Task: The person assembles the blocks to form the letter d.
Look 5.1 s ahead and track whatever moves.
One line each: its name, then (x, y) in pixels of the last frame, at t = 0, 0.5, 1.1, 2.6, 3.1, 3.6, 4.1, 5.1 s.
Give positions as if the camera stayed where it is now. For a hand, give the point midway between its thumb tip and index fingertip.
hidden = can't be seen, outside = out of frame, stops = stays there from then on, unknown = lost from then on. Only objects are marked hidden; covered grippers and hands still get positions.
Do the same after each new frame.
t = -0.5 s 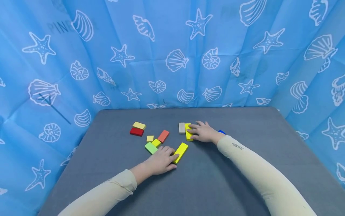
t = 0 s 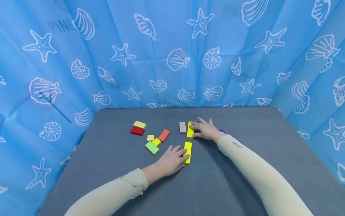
long yellow block: (187, 153) (191, 154) (196, 163) (196, 167) stops
long yellow block: (190, 130) (190, 134) (191, 141) stops
orange block: (206, 129) (206, 129) (206, 129) (206, 129) (205, 130) (197, 128) (192, 127) (190, 130)
left hand: (190, 162) (195, 163) (200, 173) (201, 161) (201, 161) unknown
right hand: (194, 132) (195, 137) (195, 145) (211, 133) (207, 132) (200, 128) (196, 127) (201, 127)

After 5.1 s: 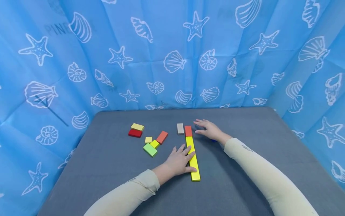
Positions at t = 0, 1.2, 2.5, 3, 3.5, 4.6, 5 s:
blue block: hidden (209, 126) (186, 120) stops
right hand: (199, 128) (211, 129) (190, 118) (190, 120) (191, 120) (193, 144) (193, 146)

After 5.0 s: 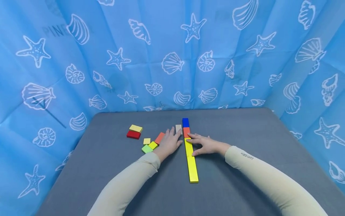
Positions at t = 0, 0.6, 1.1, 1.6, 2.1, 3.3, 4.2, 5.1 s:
light gray block: (178, 128) (176, 130) (178, 134) stops
orange block: (159, 138) hidden hidden hidden hidden (155, 138) (165, 142) (166, 142)
left hand: (185, 136) (183, 137) (181, 138) (180, 139) (180, 139) (158, 142) (168, 147) (168, 146)

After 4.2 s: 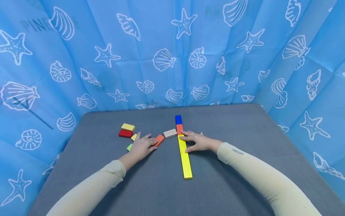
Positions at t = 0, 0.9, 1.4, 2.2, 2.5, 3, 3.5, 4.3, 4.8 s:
left hand: (161, 145) (162, 144) (162, 144) (171, 135) (171, 136) (165, 138) (163, 139) (130, 136) (129, 139)

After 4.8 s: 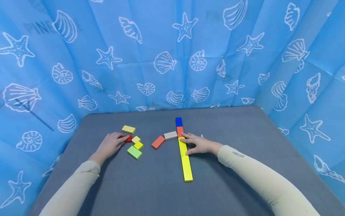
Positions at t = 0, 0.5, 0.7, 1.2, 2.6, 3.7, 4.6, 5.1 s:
red block: (128, 139) (127, 139) (130, 142) (144, 157) (152, 154) stops
light green block: (134, 152) (134, 152) (134, 152) (134, 152) (134, 152) (135, 152) (135, 157) (142, 172)
left hand: (129, 141) (129, 143) (133, 146) (149, 161) (157, 159) (136, 155) (137, 160) (147, 179)

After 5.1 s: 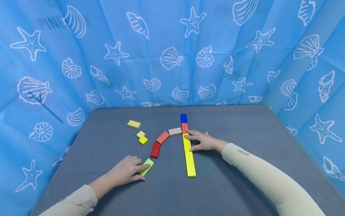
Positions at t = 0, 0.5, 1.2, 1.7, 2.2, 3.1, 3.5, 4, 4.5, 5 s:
light green block: (146, 167) (152, 170) (159, 167) stops
pale yellow rectangular block: (134, 124) (134, 124) (134, 124) (134, 124) (134, 124) (134, 124) (137, 125) (136, 127) (145, 141) (165, 167)
left hand: (151, 173) (152, 174) (162, 172) (164, 171) (164, 171) (140, 128) (140, 127) (141, 130) (149, 145) (168, 170)

